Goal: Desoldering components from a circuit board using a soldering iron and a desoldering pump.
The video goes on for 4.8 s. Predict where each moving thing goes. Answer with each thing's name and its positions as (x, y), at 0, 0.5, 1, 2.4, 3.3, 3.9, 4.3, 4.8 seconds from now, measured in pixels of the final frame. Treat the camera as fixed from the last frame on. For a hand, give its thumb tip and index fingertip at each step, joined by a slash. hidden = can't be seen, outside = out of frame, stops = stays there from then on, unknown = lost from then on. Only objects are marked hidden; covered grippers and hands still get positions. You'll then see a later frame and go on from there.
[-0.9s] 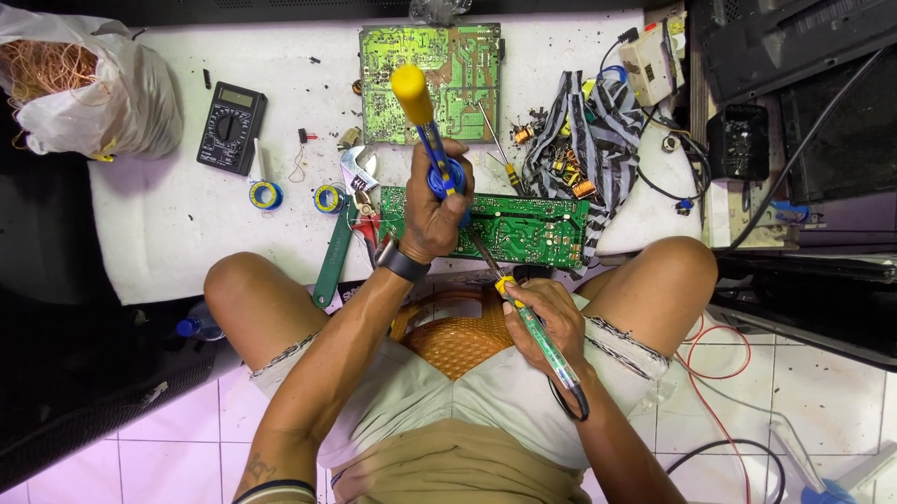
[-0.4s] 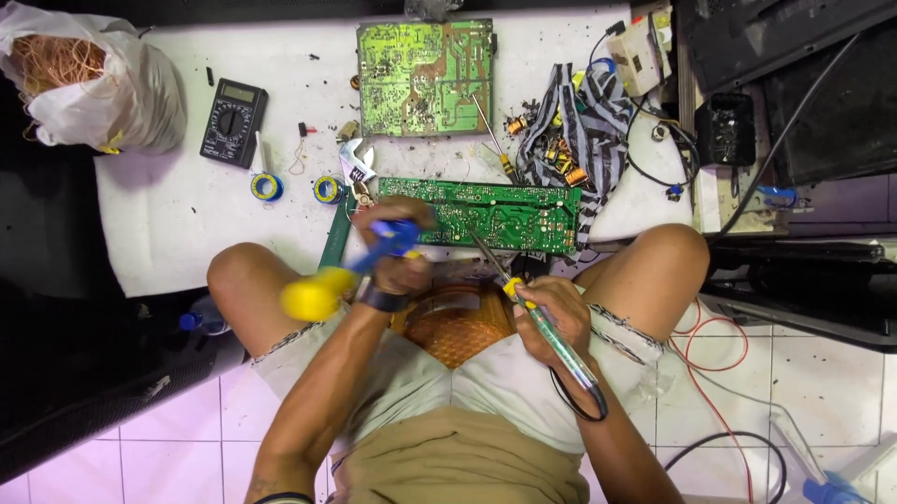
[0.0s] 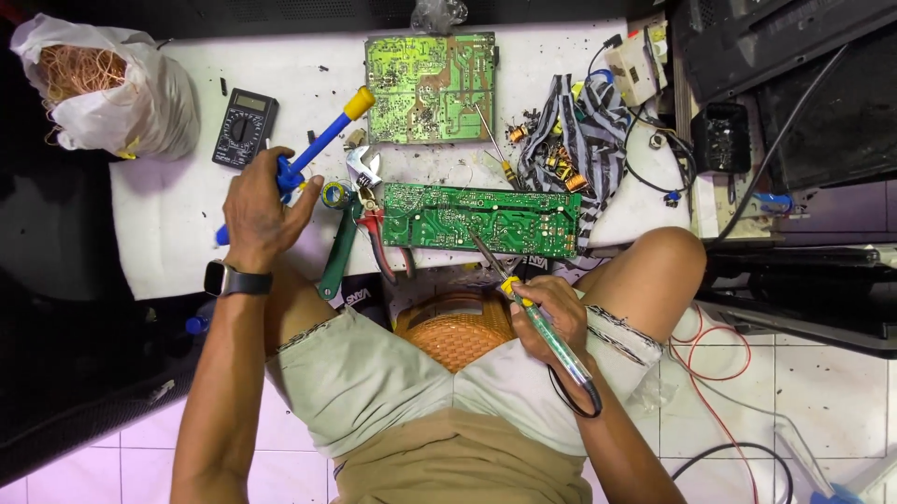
blue and yellow desoldering pump: (293, 169) (293, 183) (371, 286) (498, 395) (387, 203) (380, 216) stops
soldering iron with green and yellow handle: (531, 311) (529, 308) (564, 300) (541, 364) (520, 300) stops
left hand: (318, 177)/(288, 156) (316, 191)/(290, 164) (384, 286)/(394, 271) (502, 408)/(523, 360) (414, 222)/(404, 188) (403, 242)/(401, 199) stops
right hand: (514, 304)/(514, 290) (515, 301)/(514, 287) (557, 305)/(564, 282) (532, 377)/(531, 343) (505, 295)/(504, 281) stops

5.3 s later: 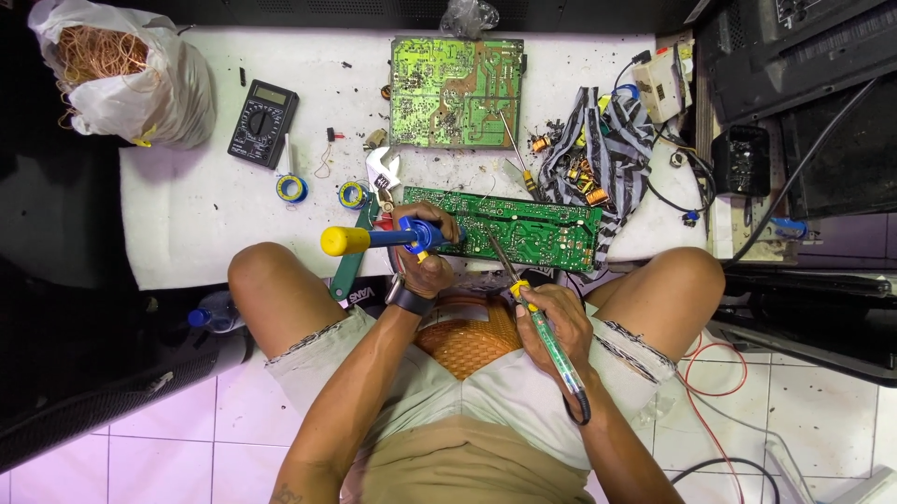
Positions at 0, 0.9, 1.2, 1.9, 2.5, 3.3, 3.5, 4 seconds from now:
blue and yellow desoldering pump: (406, 238) (400, 238) (398, 237) (398, 231) (405, 234) (354, 206) (305, 175) (217, 241)
soldering iron with green and yellow handle: (535, 315) (530, 310) (531, 309) (541, 301) (546, 302) stops
left hand: (434, 265)/(431, 218) (425, 265)/(426, 218) (423, 265)/(424, 218) (421, 260)/(423, 214) (426, 263)/(425, 216) (396, 230)/(380, 193) (342, 200)/(300, 179) (234, 236)/(237, 236)
right hand: (523, 307)/(521, 295) (516, 303)/(515, 291) (519, 303)/(516, 289) (526, 293)/(526, 279) stops

